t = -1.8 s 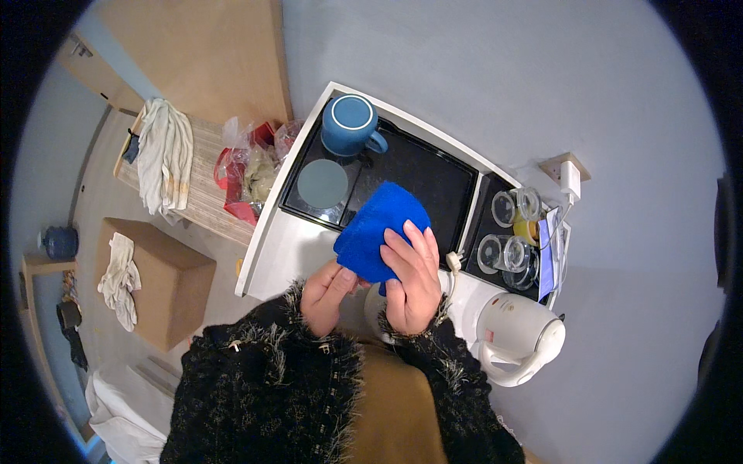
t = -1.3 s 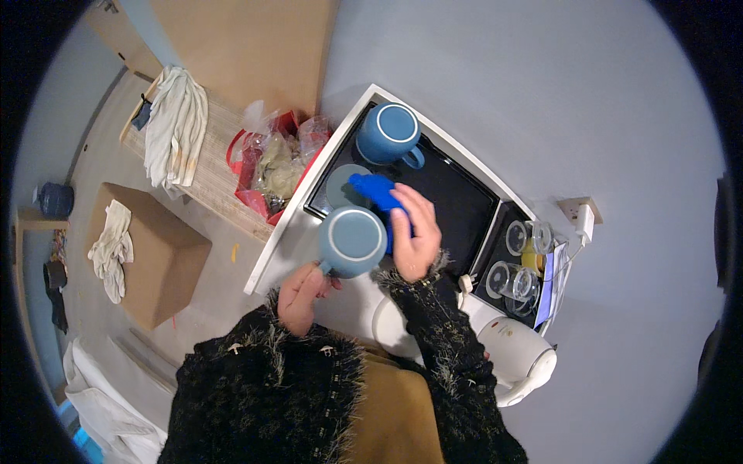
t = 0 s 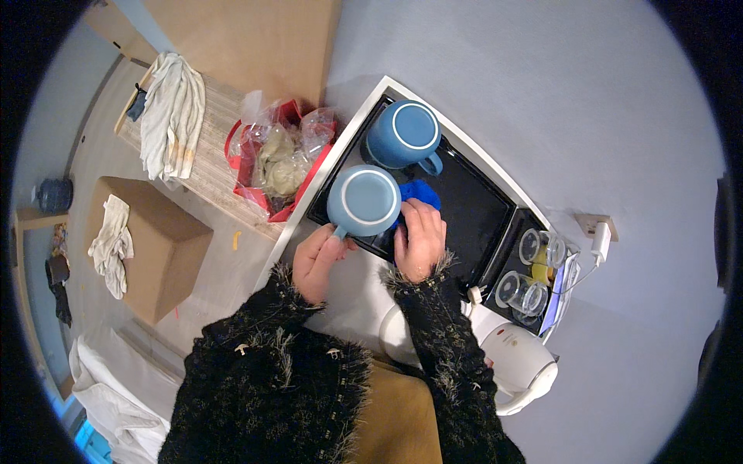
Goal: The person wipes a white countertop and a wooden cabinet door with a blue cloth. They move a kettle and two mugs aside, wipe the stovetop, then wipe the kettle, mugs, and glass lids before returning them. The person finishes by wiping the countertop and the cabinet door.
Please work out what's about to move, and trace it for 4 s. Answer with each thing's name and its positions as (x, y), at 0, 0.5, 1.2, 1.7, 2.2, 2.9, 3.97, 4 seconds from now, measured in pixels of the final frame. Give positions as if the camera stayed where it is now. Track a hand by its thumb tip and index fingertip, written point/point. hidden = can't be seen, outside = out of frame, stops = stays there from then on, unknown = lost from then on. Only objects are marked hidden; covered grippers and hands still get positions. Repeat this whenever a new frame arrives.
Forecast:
blue cloth: (418, 196) (425, 206) (426, 213) (412, 200) (412, 201) (407, 224) (496, 248) (505, 252)
dark blue mug: (404, 136) (404, 136) (404, 136) (404, 136) (406, 136) (418, 154) (439, 198) (444, 204)
left hand: (332, 235)/(346, 249) (364, 253)/(366, 255) (365, 257)/(375, 247) (363, 246)/(347, 237) (351, 236)/(335, 232) (345, 233)/(329, 220) (432, 236)/(427, 236) (433, 244)/(428, 241)
right hand: (402, 228)/(402, 203) (408, 231)/(410, 205) (436, 220)/(452, 188) (427, 179)/(438, 159) (427, 175)/(431, 171) (418, 202)/(424, 198) (498, 250)/(514, 234) (501, 253)/(517, 237)

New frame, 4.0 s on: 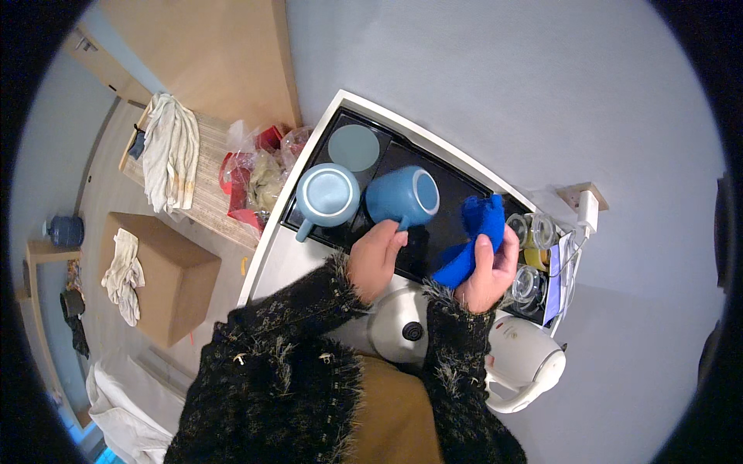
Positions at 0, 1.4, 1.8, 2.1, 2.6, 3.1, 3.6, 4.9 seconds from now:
blue cloth: (477, 235) (411, 242) (455, 235) (419, 226) (395, 222) (398, 151) (348, 149) (420, 190)
dark blue mug: (403, 196) hidden (416, 256) (388, 263) (380, 252) (373, 258) (369, 256) (385, 224)
left hand: (404, 238)/(401, 237) (369, 259)/(378, 287) (380, 282)/(379, 311) (387, 298)/(376, 311) (373, 290)/(361, 298) (347, 298)/(336, 304) (344, 296)/(337, 301) (375, 276)/(378, 276)
right hand: (472, 238)/(488, 219) (396, 286)/(389, 257) (451, 268)/(451, 221) (408, 280)/(407, 244) (405, 245)/(405, 210) (402, 168)/(410, 140) (358, 161)/(347, 137) (432, 202)/(430, 186)

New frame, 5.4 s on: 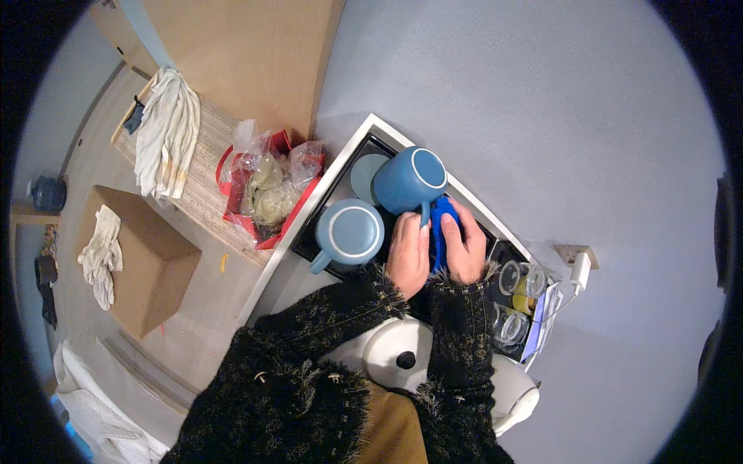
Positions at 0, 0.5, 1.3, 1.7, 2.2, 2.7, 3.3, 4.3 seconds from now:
blue cloth: (440, 227) (422, 211) (414, 207) (415, 205) (412, 261) (391, 258) (447, 289) (432, 365)
dark blue mug: (410, 180) (393, 170) (388, 169) stops
left hand: (426, 228)/(427, 220) (410, 228)/(406, 204) (331, 278)/(319, 254) (323, 271)/(318, 268) (355, 285)/(353, 278) (367, 280)/(363, 265) (350, 286)/(344, 272) (376, 346)/(375, 336)
right hand: (445, 219)/(449, 199) (407, 212)/(415, 200) (400, 207)/(409, 198) (400, 207)/(406, 196) (390, 263)/(412, 222) (365, 260)/(382, 212) (428, 287)/(455, 249) (423, 370)/(442, 359)

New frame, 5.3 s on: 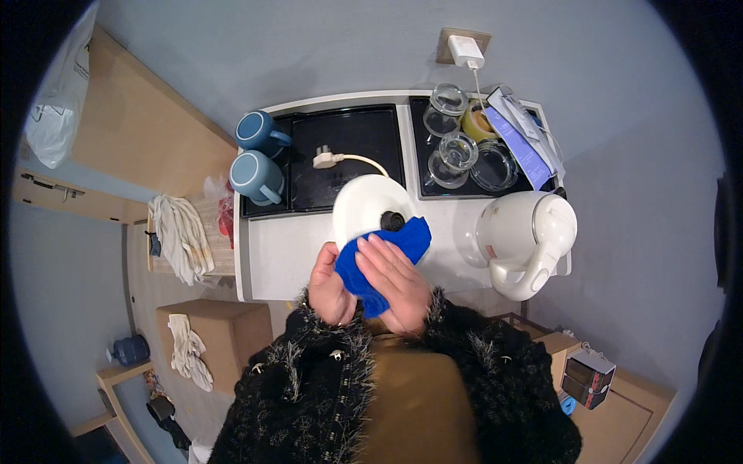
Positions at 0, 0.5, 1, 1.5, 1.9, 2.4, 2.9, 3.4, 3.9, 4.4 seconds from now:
blue cloth: (381, 258) (380, 228) (385, 166) (381, 165) (383, 158) (366, 157) (592, 284) (545, 250) (556, 247) (536, 268)
round white kettle base with cord: (376, 217) (357, 190) (357, 146) stops
left hand: (344, 259)/(347, 244) (312, 213)/(324, 209) (330, 168)/(337, 165) (344, 190)/(334, 166) (340, 187)/(329, 161) (349, 204)/(336, 178) (473, 288)/(479, 265) (515, 292)/(517, 269) (490, 310)/(494, 294) (478, 321)/(488, 311)
right hand: (369, 299)/(360, 250) (368, 261)/(355, 219) (376, 189)/(362, 154) (370, 185)/(355, 156) (374, 176)/(364, 144) (369, 163)/(369, 137) (614, 303)/(618, 280) (519, 270)/(532, 237) (517, 275)/(533, 231) (496, 308)/(489, 274)

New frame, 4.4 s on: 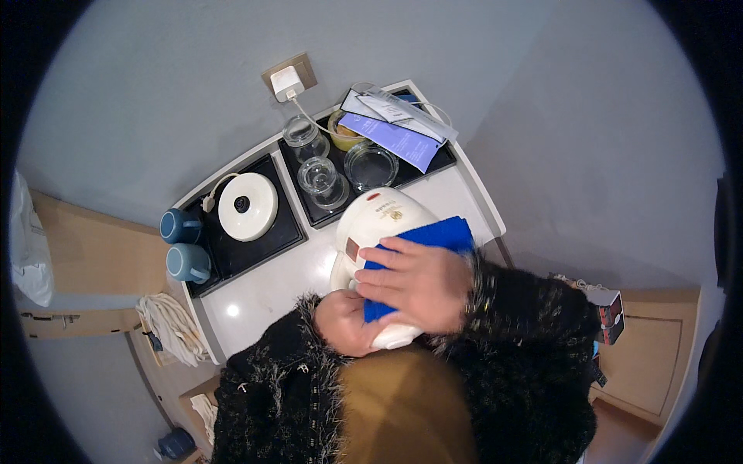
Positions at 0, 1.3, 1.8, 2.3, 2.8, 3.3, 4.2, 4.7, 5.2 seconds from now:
blue cloth: (420, 255) (399, 253) (406, 258) (420, 229) (392, 252) (384, 238) (378, 227) (294, 211) (298, 171)
white electric kettle: (389, 238) (380, 203) (350, 209) (335, 213) (334, 209) (344, 203) (302, 257) (225, 214) (220, 198)
left hand: (389, 325)/(393, 313) (350, 292)/(339, 245) (289, 292)/(281, 275) (297, 311)/(283, 286) (308, 295)/(291, 280) (335, 301)/(320, 285) (309, 353)/(298, 339) (265, 266)/(242, 236) (258, 216)/(245, 207)
right hand: (390, 310)/(365, 281) (349, 313)/(345, 249) (378, 282)/(380, 241) (404, 252)/(431, 190) (368, 295)/(351, 286) (363, 292)/(348, 274) (378, 219)/(367, 202) (285, 204)/(289, 179) (282, 180)/(294, 159)

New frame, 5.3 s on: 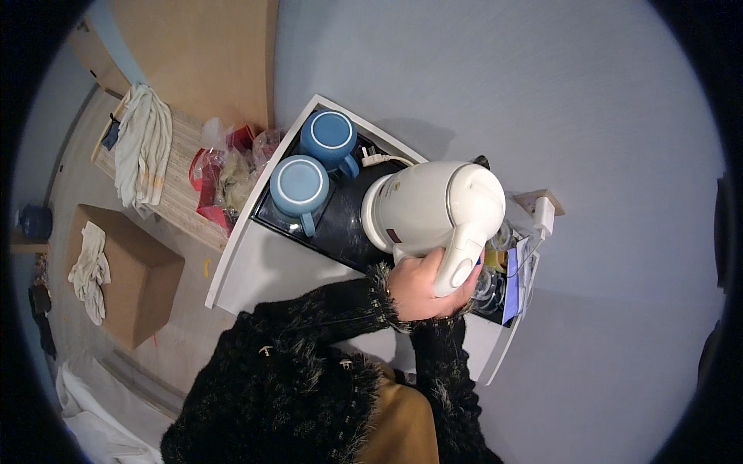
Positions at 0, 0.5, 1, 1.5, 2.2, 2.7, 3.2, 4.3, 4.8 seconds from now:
blue cloth: (471, 264) (444, 285) (417, 305) (405, 339) (439, 345) (458, 320) (445, 339) (380, 313) (447, 313)
clear glass cup: (488, 288) (488, 288) (488, 288) (488, 288) (488, 288) (482, 282) (420, 327) (350, 299) (350, 299)
left hand: (459, 283)/(456, 260) (454, 292)/(455, 266) (425, 296)/(416, 260) (397, 339)/(402, 326) (447, 332)/(449, 316) (463, 291)/(460, 248) (383, 296)/(400, 303) (324, 310)/(358, 316) (459, 282)/(454, 249)
right hand: (461, 249)/(481, 242) (444, 263)/(465, 249) (426, 298)/(436, 277) (405, 353)/(419, 333) (441, 348)/(442, 334) (460, 326)/(462, 319) (439, 338)/(454, 312) (377, 298)/(383, 276) (456, 296)/(476, 274)

